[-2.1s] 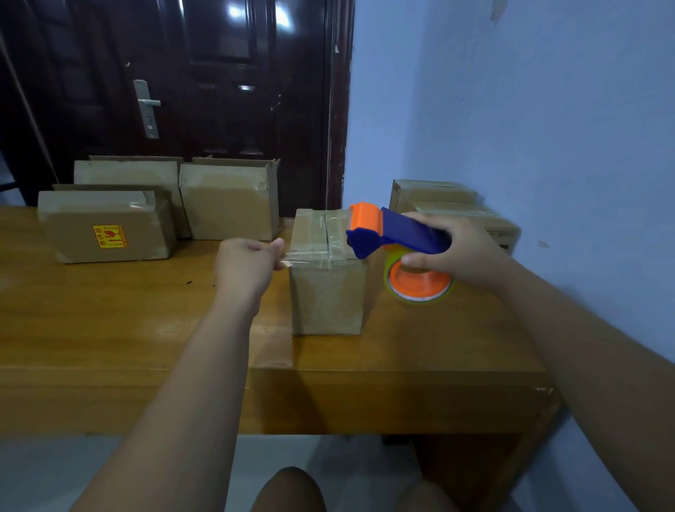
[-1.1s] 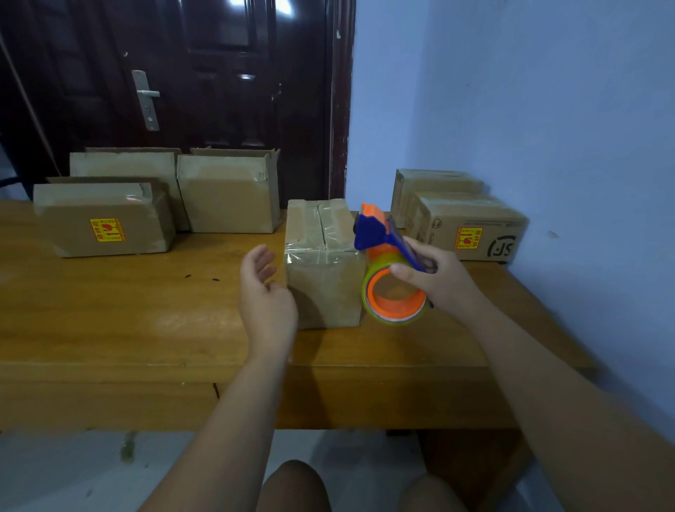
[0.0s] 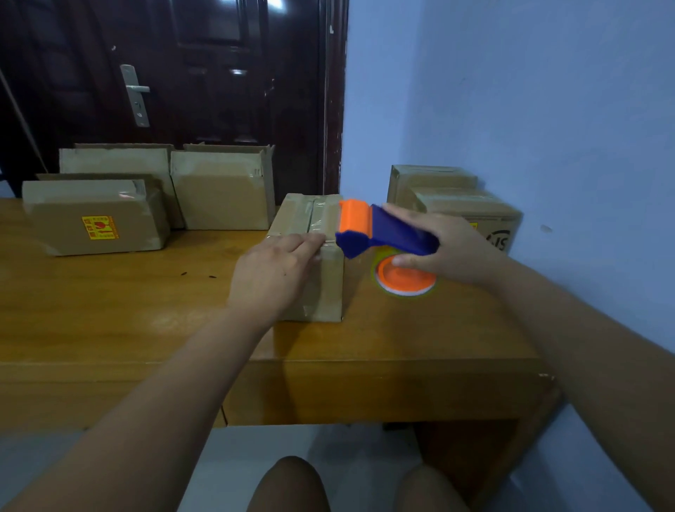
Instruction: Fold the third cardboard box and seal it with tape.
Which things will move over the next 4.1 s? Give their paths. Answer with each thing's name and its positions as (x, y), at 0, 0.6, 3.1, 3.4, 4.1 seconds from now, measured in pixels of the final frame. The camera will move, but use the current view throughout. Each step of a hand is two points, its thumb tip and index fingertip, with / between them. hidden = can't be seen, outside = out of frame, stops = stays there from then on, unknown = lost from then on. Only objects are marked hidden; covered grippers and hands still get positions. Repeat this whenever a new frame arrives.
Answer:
taped cardboard box: (313, 261) (313, 259) (310, 251) (312, 249) (311, 245)
blue and orange tape dispenser: (390, 244) (430, 252) (444, 319) (437, 285) (395, 275)
left hand: (315, 259)/(318, 231) (310, 261)/(321, 217) (367, 283)/(357, 278) (348, 275)/(371, 215) (332, 252)/(349, 226)
right hand: (388, 258)/(381, 198) (432, 260)/(425, 211) (444, 318)/(430, 338) (443, 279)/(430, 293) (397, 260)/(417, 266)

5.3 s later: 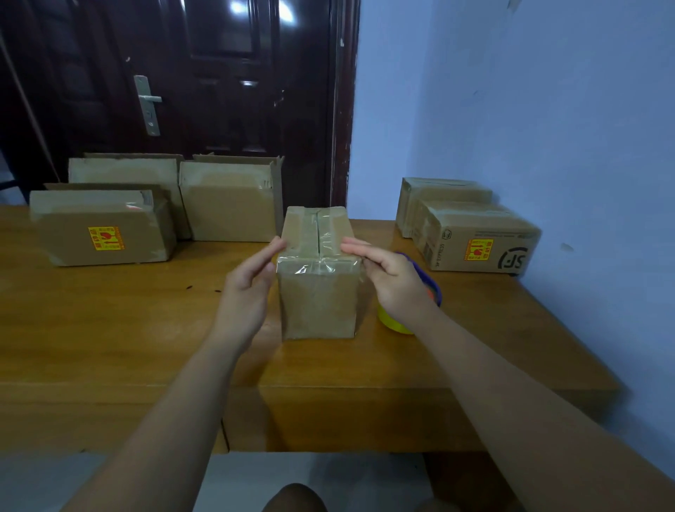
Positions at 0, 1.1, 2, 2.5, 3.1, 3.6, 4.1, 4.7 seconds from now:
taped cardboard box: (319, 274) (318, 273) (318, 275) (316, 274) (316, 274) (290, 282) (267, 299) (297, 301)
left hand: (271, 261)/(283, 234) (291, 267)/(291, 243) (294, 270)/(292, 245) (325, 268)/(289, 248) (297, 263)/(290, 250) (307, 281)/(311, 270) (204, 252)/(204, 248) (276, 308)/(278, 257)
right hand: (366, 262)/(339, 247) (347, 271)/(340, 245) (350, 270)/(342, 243) (335, 267)/(340, 249) (349, 262)/(341, 245) (355, 239)/(352, 225) (338, 236)/(340, 223) (416, 291)/(434, 256)

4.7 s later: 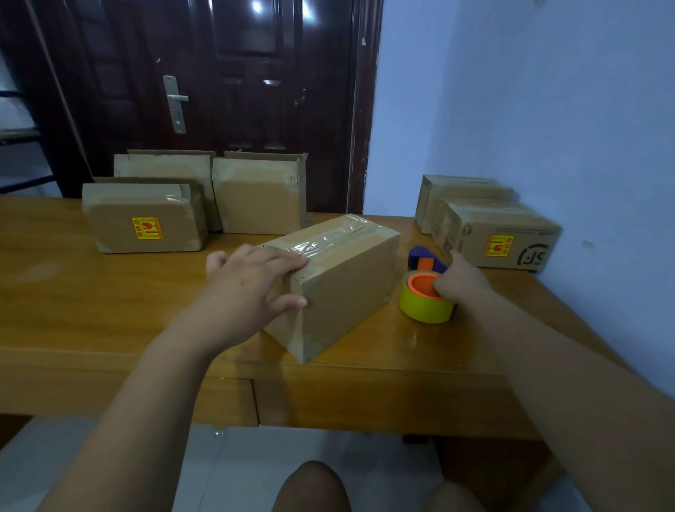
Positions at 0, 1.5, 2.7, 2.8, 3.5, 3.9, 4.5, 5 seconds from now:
taped cardboard box: (329, 285) (376, 259) stops
blue and orange tape dispenser: (427, 287) (502, 268) (467, 231) (460, 238) (459, 238) (454, 242) (443, 258) (441, 259)
left hand: (311, 290)/(311, 245) (501, 258)/(447, 212) (362, 206)/(373, 218) (353, 203)/(368, 216) (325, 207)/(333, 229) (327, 219)/(333, 239) (333, 236)/(337, 251) (332, 272)/(340, 276)
right hand: (436, 283)/(454, 250) (469, 285)/(491, 251) (447, 256)/(469, 180) (441, 261)/(460, 183) (445, 249)/(452, 188) (441, 247)/(441, 197) (435, 262)/(442, 216) (431, 263)/(442, 219)

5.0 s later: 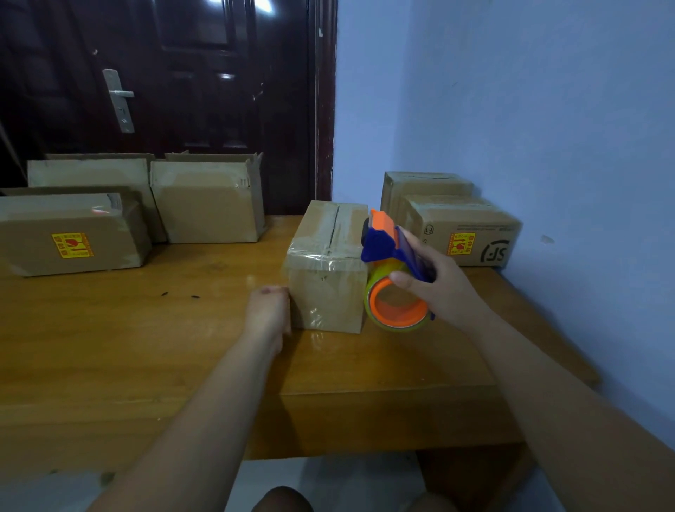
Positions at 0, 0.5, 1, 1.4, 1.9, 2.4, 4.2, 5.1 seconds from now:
blue and orange tape dispenser: (395, 270) (390, 272) (417, 247) (445, 258) (431, 285) (433, 261) (455, 336) (401, 303)
left hand: (284, 286)/(294, 290) (345, 274)/(338, 221) (317, 281)/(325, 252) (325, 266)/(335, 237) (332, 263)/(334, 241) (366, 286)/(345, 237) (378, 273)/(341, 247) (332, 255)/(341, 233)
right hand: (386, 274)/(396, 225) (382, 275)/(387, 229) (410, 252)/(419, 198) (438, 262)/(451, 212) (422, 296)/(414, 239) (404, 258)/(371, 228) (435, 314)/(412, 332) (399, 277)/(413, 286)

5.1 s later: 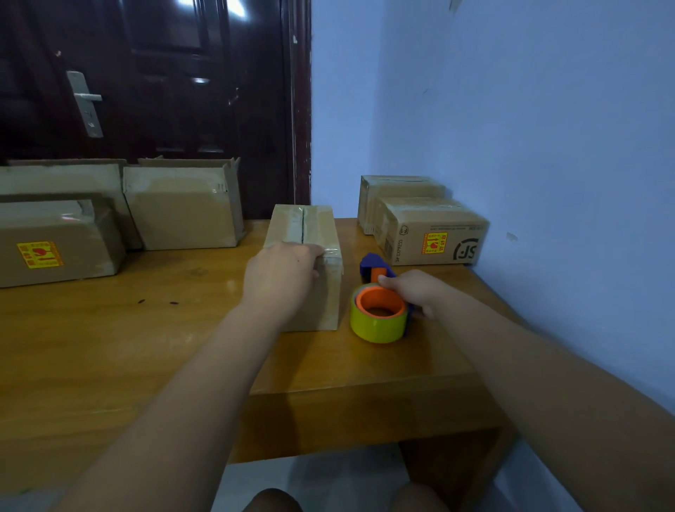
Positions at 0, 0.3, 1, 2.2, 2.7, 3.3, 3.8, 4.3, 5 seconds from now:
taped cardboard box: (306, 267) (305, 267) (299, 272) (303, 271) (304, 270) (304, 270) (301, 270) (254, 290) (372, 187)
left hand: (311, 256)/(320, 235) (312, 256)/(317, 235) (248, 249)/(271, 230) (282, 265)/(273, 245) (286, 236)/(268, 248) (286, 269)/(287, 239) (289, 261)/(285, 240) (190, 238)/(167, 214) (289, 183)/(282, 165)
right hand: (377, 276)/(391, 284) (367, 277)/(381, 273) (345, 255)/(318, 240) (327, 263)/(318, 239) (334, 235)/(315, 243) (323, 262)/(315, 240) (333, 256)/(316, 242) (310, 242)/(320, 229) (468, 170)/(481, 148)

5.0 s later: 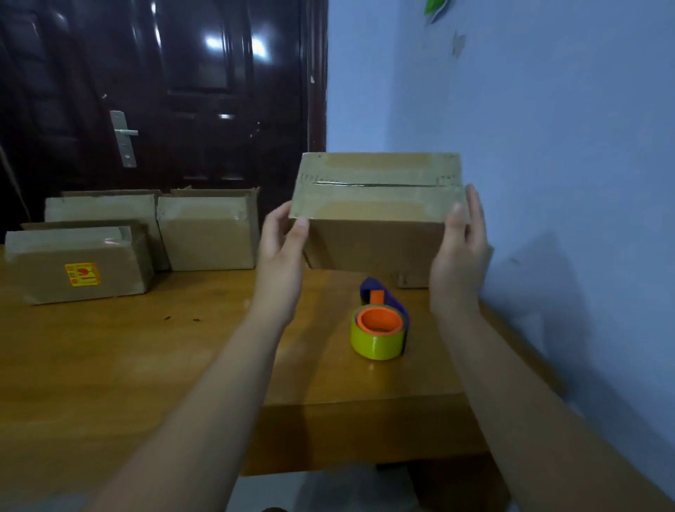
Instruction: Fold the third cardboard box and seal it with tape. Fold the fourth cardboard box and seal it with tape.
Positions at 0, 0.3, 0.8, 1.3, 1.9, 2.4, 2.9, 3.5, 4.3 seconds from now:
taped cardboard box: (378, 216) (463, 244) (456, 281) (451, 284) (445, 276) (460, 277) stops
plain cardboard box with open flaps: (208, 230) (208, 230) (208, 230) (208, 230) (208, 230) (208, 230) (208, 230) (207, 229) (234, 254)
left hand: (302, 216)/(296, 200) (422, 232)/(402, 213) (427, 261)/(416, 246) (435, 255)/(422, 242) (435, 253)/(419, 224) (298, 245)/(289, 203) (212, 260)/(195, 241) (191, 237)/(176, 218) (181, 215)/(186, 225)
right hand: (458, 205)/(471, 185) (542, 225)/(551, 222) (525, 253)/(538, 244) (497, 265)/(515, 249) (484, 266)/(492, 238) (349, 239)/(336, 209) (245, 231)/(262, 219) (241, 200)/(260, 209) (297, 233)/(290, 248)

